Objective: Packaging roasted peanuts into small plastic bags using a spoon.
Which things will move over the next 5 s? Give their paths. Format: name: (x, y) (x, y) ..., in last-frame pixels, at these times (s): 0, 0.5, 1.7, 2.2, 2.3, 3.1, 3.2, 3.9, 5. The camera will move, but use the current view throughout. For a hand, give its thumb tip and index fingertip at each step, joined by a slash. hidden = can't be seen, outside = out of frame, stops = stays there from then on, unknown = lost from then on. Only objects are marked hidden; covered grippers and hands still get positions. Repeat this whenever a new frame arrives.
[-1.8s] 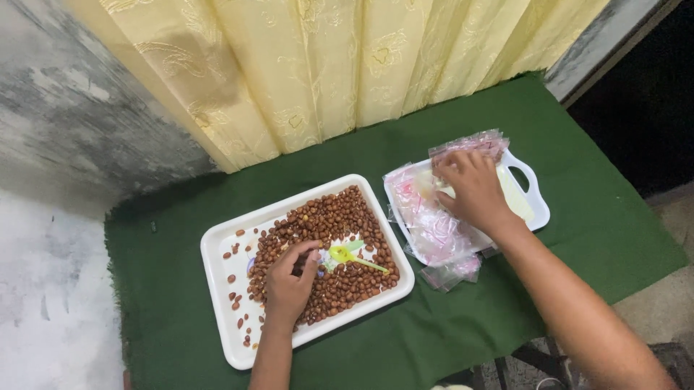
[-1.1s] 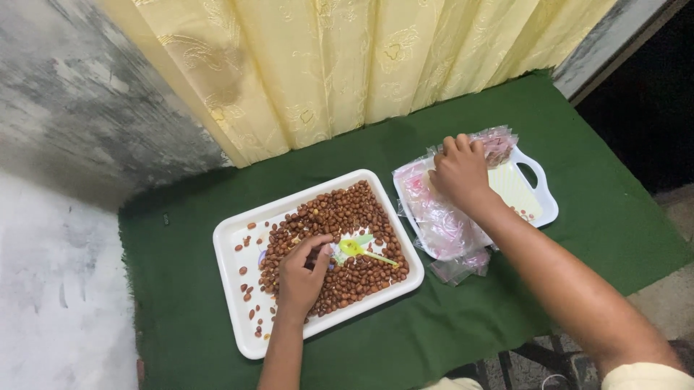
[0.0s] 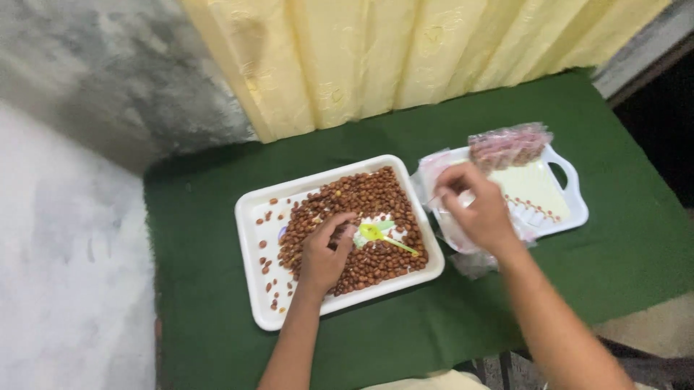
small clear plastic bag: (447, 198) (363, 230) (363, 228) (362, 235) (361, 236) (354, 236) (355, 232) (359, 235) (366, 224)
left hand: (352, 229)/(357, 215) (348, 228)/(350, 211) (350, 229)/(358, 214) (374, 248)/(368, 215) (370, 245)/(367, 216) (368, 241)/(359, 214) (369, 241)/(351, 205) (371, 243)/(364, 212) (339, 225)/(333, 202)
right hand: (443, 195)/(438, 185) (377, 229)/(371, 219) (374, 226)/(372, 208) (370, 229)/(366, 208) (371, 230)/(366, 208) (367, 233)/(365, 232) (371, 228)/(369, 227) (368, 231)/(365, 230) (381, 218)/(375, 217)

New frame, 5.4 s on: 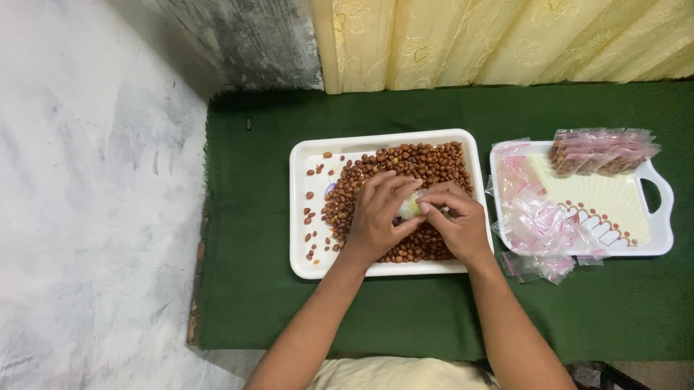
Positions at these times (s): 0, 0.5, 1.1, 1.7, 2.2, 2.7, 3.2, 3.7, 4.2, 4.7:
left hand: (422, 216)/(420, 182) (423, 219)/(419, 185) (418, 205)/(403, 164) (405, 196)/(399, 164) (420, 216)/(421, 182) (417, 213)/(415, 179) (397, 192)/(396, 168) (402, 198)/(395, 164) (416, 210)/(419, 182) (416, 210)/(421, 190)
right hand: (423, 204)/(418, 200) (424, 203)/(418, 201) (432, 198)/(429, 195) (435, 198)/(431, 193) (417, 207)/(414, 205) (421, 204)/(415, 204) (433, 197)/(424, 194) (434, 198)/(429, 195) (420, 205)/(412, 201) (417, 208)/(407, 205)

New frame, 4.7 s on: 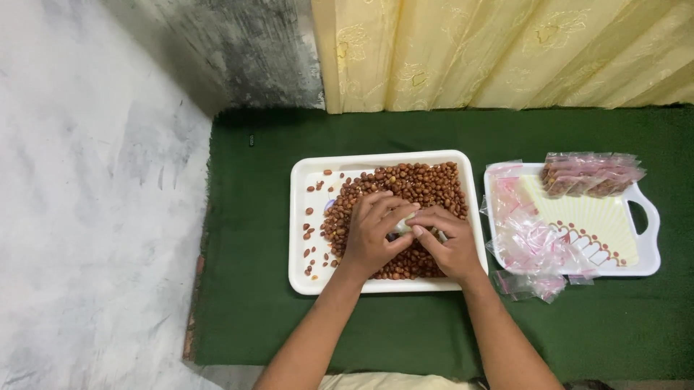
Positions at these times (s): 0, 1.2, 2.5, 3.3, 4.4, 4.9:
small clear plastic bag: (404, 224) (380, 204) (389, 212) (395, 217) (391, 210) (391, 212)
yellow-green plastic spoon: hidden (418, 236) (431, 234) (437, 236) (441, 229) (426, 240)
left hand: (414, 228)/(419, 209) (394, 202)/(387, 184) (403, 215)/(399, 196) (407, 221)/(406, 201) (404, 216)/(396, 191) (405, 218)/(396, 193)
right hand: (415, 226)/(405, 223) (438, 246)/(432, 239) (443, 233)/(445, 231) (447, 228)/(447, 218) (453, 235)/(454, 219) (435, 246)/(435, 241)

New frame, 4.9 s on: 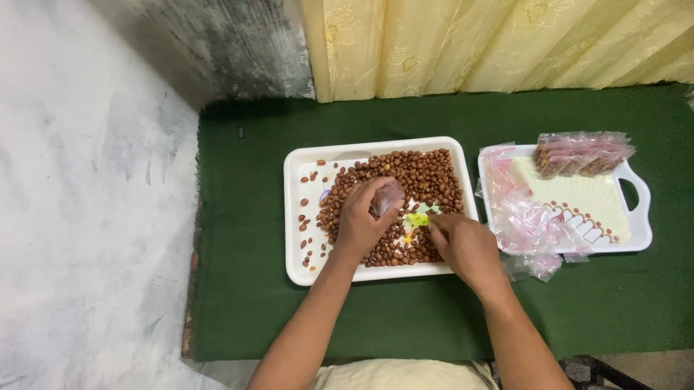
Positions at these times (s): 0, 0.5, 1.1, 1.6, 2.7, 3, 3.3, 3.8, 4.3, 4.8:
yellow-green plastic spoon: (426, 221) (430, 208) (433, 199) (431, 198) (410, 220) (409, 214) (414, 216) (435, 202) (427, 195) (419, 215)
left hand: (401, 204)/(391, 179) (405, 204)/(397, 183) (408, 211)/(403, 186) (408, 211)/(402, 185) (396, 198)/(387, 174) (395, 197)/(386, 174) (394, 195)/(385, 172) (406, 208)/(400, 184) (404, 204)/(396, 178) (397, 202)/(383, 174)
right hand: (431, 230)/(431, 225) (433, 214)/(430, 207) (438, 208)/(436, 194) (437, 209)/(433, 194) (419, 228)/(414, 220) (414, 222)/(410, 213) (419, 221)/(414, 211) (439, 211)/(434, 198) (432, 205)/(427, 191) (422, 224)/(418, 211)

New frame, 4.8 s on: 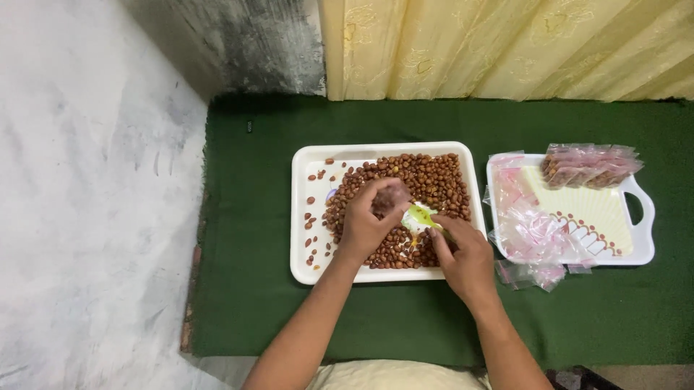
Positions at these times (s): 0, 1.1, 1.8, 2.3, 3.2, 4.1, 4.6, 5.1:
yellow-green plastic spoon: (432, 222) (434, 227) (420, 230) (413, 230) (437, 208) (443, 223) (442, 229) (411, 233)
left hand: (411, 207)/(397, 179) (400, 193)/(391, 174) (399, 193)/(393, 174) (400, 193)/(394, 175) (418, 214)/(413, 190) (410, 202)/(397, 175) (405, 197)/(392, 173) (405, 197)/(394, 175)
right hand: (434, 231)/(431, 218) (440, 240)/(437, 232) (427, 242)/(420, 232) (419, 239)/(412, 230) (441, 217)/(437, 207) (449, 235)/(448, 222) (448, 240)/(447, 231) (418, 243)/(412, 234)

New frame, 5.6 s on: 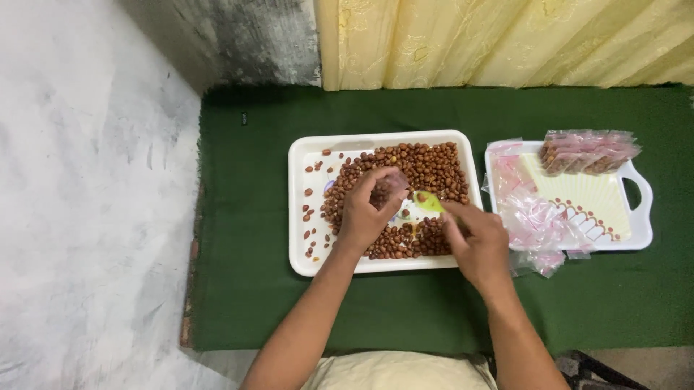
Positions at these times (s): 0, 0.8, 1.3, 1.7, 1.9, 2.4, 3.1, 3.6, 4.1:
small clear plastic bag: (388, 188) (390, 189) (390, 189) (390, 189) (391, 189) (390, 189) (398, 195) (399, 197) (378, 182)
yellow-green plastic spoon: (438, 207) (451, 198) (445, 231) (430, 231) (420, 226) (410, 224) (448, 209) (435, 196) (428, 213)
left hand: (405, 189)/(396, 166) (408, 193)/(398, 167) (408, 194)/(397, 168) (406, 192)/(397, 168) (408, 193)/(398, 168) (407, 193)/(398, 169) (414, 199)/(408, 174) (416, 202)/(409, 174) (392, 182)/(386, 166)
right hand: (447, 219)/(440, 208) (457, 209)/(456, 198) (452, 241)/(446, 229) (435, 237)/(431, 230) (426, 235)/(423, 227) (416, 234)/(410, 226) (454, 219)/(450, 209) (440, 209)/(437, 195) (437, 221)/(432, 212)

